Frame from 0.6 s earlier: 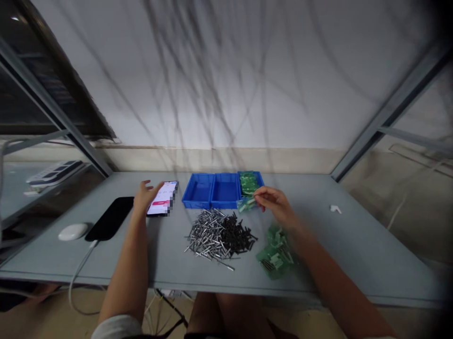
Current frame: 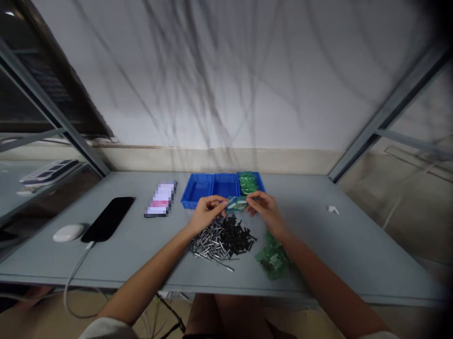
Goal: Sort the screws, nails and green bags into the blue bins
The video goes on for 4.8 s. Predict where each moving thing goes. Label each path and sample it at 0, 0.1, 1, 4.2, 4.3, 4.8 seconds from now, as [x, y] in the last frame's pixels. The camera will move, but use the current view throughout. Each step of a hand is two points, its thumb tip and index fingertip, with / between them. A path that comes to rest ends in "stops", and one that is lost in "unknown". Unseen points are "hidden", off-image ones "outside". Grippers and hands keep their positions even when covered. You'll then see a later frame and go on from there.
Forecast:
small green plastic bag: [272, 239] [272, 239] [272, 239] [264, 217] [260, 211] [245, 193]
right hand: [245, 198]/[247, 200] [245, 198]/[247, 199] [243, 203]/[242, 200] [270, 212]/[273, 214] [266, 206]/[268, 207] [252, 188]/[254, 191]

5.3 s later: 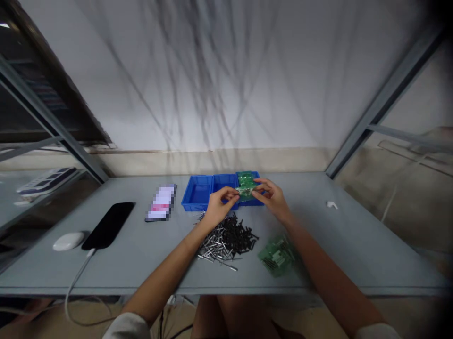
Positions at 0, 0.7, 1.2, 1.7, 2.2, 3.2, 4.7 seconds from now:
small green plastic bag: [277, 255] [277, 255] [277, 255] [277, 255] [277, 255] [275, 233] [236, 194]
left hand: [240, 196]/[238, 195] [244, 196]/[241, 188] [243, 192]/[246, 186] [247, 195]/[246, 192] [256, 200]/[256, 199] [272, 242]/[274, 221] [231, 190]/[228, 192]
right hand: [250, 192]/[252, 183] [256, 191]/[254, 188] [257, 190]/[256, 190] [257, 193]/[254, 193] [257, 194]/[254, 193] [261, 189]/[258, 189] [246, 194]/[245, 194]

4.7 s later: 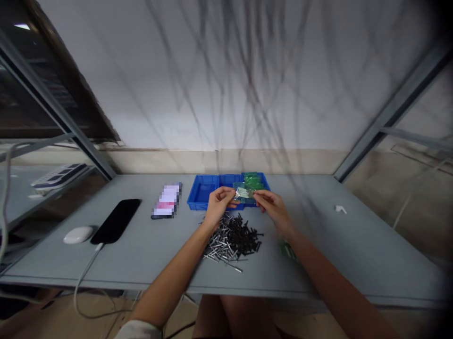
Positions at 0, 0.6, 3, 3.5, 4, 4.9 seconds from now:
small green plastic bag: [244, 194] [246, 198] [255, 192] [253, 197] [259, 198] hidden
small green plastic bag: [288, 250] [288, 250] [288, 250] [288, 250] [291, 249] [238, 207]
right hand: [253, 195]/[252, 195] [256, 193]/[251, 193] [261, 195]/[256, 189] [260, 196]/[256, 195] [291, 247]/[291, 231] [234, 204]/[235, 187]

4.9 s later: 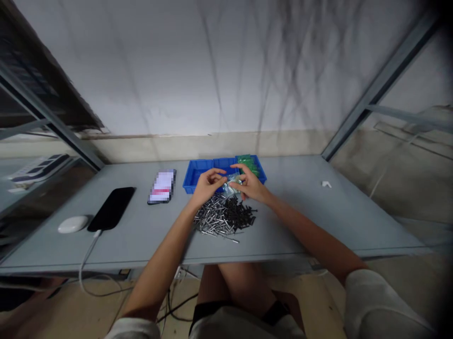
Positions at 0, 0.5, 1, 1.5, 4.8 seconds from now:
small green plastic bag: [233, 185] [237, 178] [235, 177] [235, 178] [251, 173]
left hand: [229, 178]/[226, 174] [231, 180]/[228, 181] [228, 179]/[229, 176] [228, 178]/[228, 174] [104, 118]/[87, 110]
right hand: [228, 184]/[229, 169] [242, 177]/[242, 172] [242, 178]/[240, 177] [239, 180]/[245, 169] [324, 183]/[331, 184]

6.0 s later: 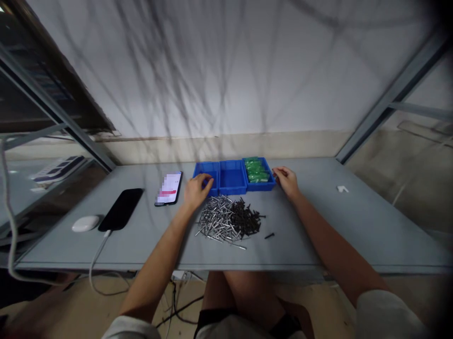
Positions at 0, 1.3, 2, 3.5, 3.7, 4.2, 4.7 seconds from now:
left hand: [213, 181]/[213, 180] [236, 208]/[234, 206] [141, 197]/[120, 195] [128, 220]/[115, 216] [137, 206]/[116, 199] [134, 212]/[115, 205] [134, 210]/[110, 210]
right hand: [273, 168]/[273, 171] [273, 167]/[274, 169] [271, 168]/[272, 170] [273, 166]/[274, 170] [274, 163]/[274, 165] [246, 199]/[241, 198] [246, 200]/[239, 199]

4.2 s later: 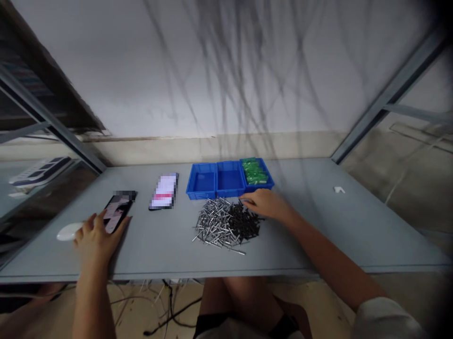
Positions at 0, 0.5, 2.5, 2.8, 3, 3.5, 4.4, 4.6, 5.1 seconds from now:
black screw: hidden hidden hidden hidden [242, 202] [242, 199] [237, 188] hidden hidden
right hand: [245, 201]/[239, 200] [244, 202]/[237, 201] [241, 205]/[237, 201] [241, 205]/[237, 204] [245, 203]/[240, 203] [245, 200]/[244, 201] [237, 189]/[236, 186] [242, 200]/[238, 198] [246, 207]/[242, 207]

